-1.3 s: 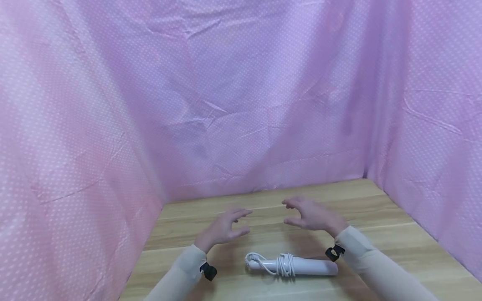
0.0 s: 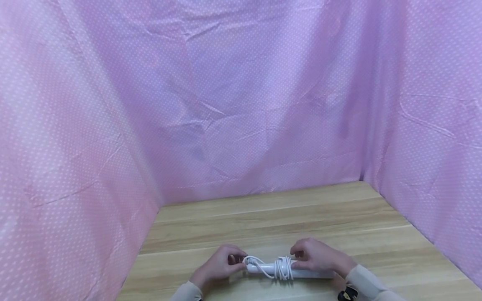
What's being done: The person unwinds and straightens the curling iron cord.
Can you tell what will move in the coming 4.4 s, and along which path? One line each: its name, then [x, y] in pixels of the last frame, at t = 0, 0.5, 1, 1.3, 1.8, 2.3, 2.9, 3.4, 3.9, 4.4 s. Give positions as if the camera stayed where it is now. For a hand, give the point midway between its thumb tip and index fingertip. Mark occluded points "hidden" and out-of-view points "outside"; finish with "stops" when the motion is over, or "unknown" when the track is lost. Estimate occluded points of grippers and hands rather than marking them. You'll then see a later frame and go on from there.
white curling iron with cord: [289, 269] [290, 269] [288, 258] [285, 241] [283, 220] [282, 205] [282, 200] stops
left hand: [246, 266] [245, 270] [244, 264] [243, 249] [240, 224] [238, 207] [239, 201] [239, 198] stops
right hand: [291, 265] [294, 276] [293, 261] [290, 243] [288, 223] [286, 207] [287, 203] [284, 203] stops

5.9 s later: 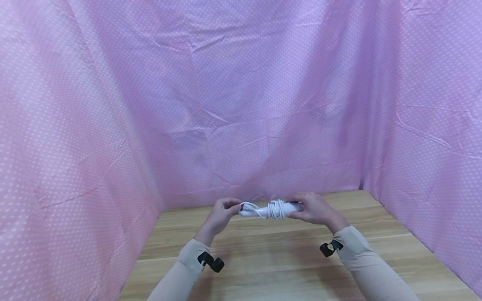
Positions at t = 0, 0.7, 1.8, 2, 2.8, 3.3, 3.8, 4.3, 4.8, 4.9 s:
white curling iron with cord: [280, 210] [281, 210] [280, 210] [280, 210] [279, 209] [278, 210] [280, 216] [288, 210] [289, 200] [289, 199]
left hand: [241, 208] [241, 207] [239, 206] [238, 204] [264, 206] [261, 208] [257, 203] [243, 203] [240, 218] [241, 219]
right hand: [285, 212] [287, 213] [287, 213] [286, 212] [285, 211] [285, 212] [286, 218] [295, 213] [298, 203] [297, 202]

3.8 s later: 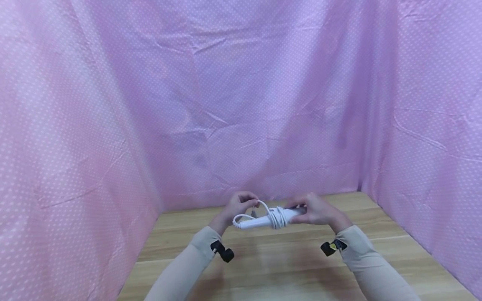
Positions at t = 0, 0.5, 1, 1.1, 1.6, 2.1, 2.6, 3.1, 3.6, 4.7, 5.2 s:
white curling iron with cord: [281, 217] [288, 211] [289, 201] [290, 200] [289, 205] [289, 218] [292, 222] [296, 208] [298, 200] [297, 212] [297, 215]
left hand: [257, 204] [244, 204] [241, 219] [241, 220] [241, 220] [233, 209] [224, 198] [222, 202] [227, 223] [211, 208] [196, 190]
right hand: [287, 219] [295, 214] [298, 204] [298, 203] [297, 207] [297, 219] [298, 223] [302, 211] [304, 204] [305, 214] [305, 216]

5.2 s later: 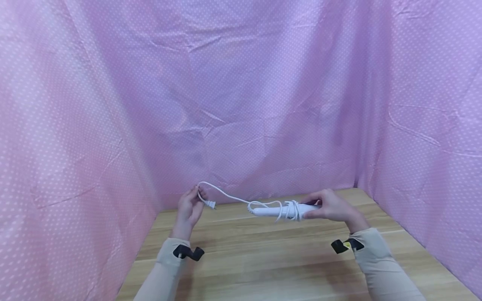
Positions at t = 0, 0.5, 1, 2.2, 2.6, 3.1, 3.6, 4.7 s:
white curling iron with cord: [294, 212] [303, 203] [306, 188] [293, 195] [293, 194] [291, 194] [290, 195] [288, 198]
left hand: [194, 189] [185, 189] [203, 209] [226, 215] [242, 207] [262, 202] [274, 204] [280, 202]
right hand: [302, 213] [309, 206] [312, 193] [300, 197] [300, 197] [299, 197] [297, 197] [295, 200]

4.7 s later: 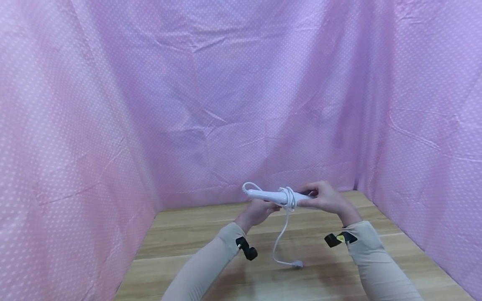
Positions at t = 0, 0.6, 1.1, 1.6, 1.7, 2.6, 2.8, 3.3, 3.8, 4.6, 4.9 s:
white curling iron with cord: [289, 198] [290, 200] [292, 203] [300, 211] [300, 210] [302, 197] [302, 207] [299, 223] [305, 200] [309, 209] [307, 226]
left hand: [281, 202] [280, 203] [274, 199] [262, 197] [258, 196] [240, 208] [236, 204] [221, 187] [216, 197] [207, 209] [201, 202]
right hand: [296, 201] [297, 203] [301, 206] [306, 214] [308, 212] [311, 200] [310, 208] [305, 222] [313, 204] [317, 208] [314, 224]

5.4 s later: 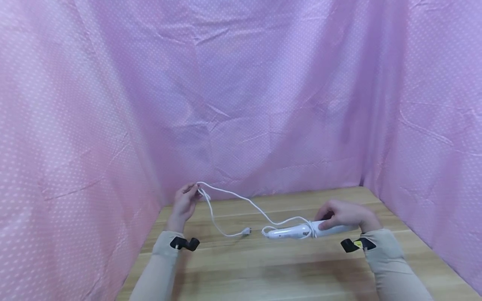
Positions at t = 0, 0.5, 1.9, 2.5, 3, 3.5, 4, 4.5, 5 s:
white curling iron with cord: [311, 229] [319, 211] [319, 226] [321, 223] [327, 199] [330, 193] [327, 188] [315, 188] [308, 186]
left hand: [194, 187] [197, 198] [193, 203] [180, 190] [173, 194] [171, 202] [193, 220] [218, 213] [256, 203]
right hand: [319, 229] [326, 213] [326, 223] [329, 224] [336, 203] [339, 196] [337, 192] [324, 192] [317, 190]

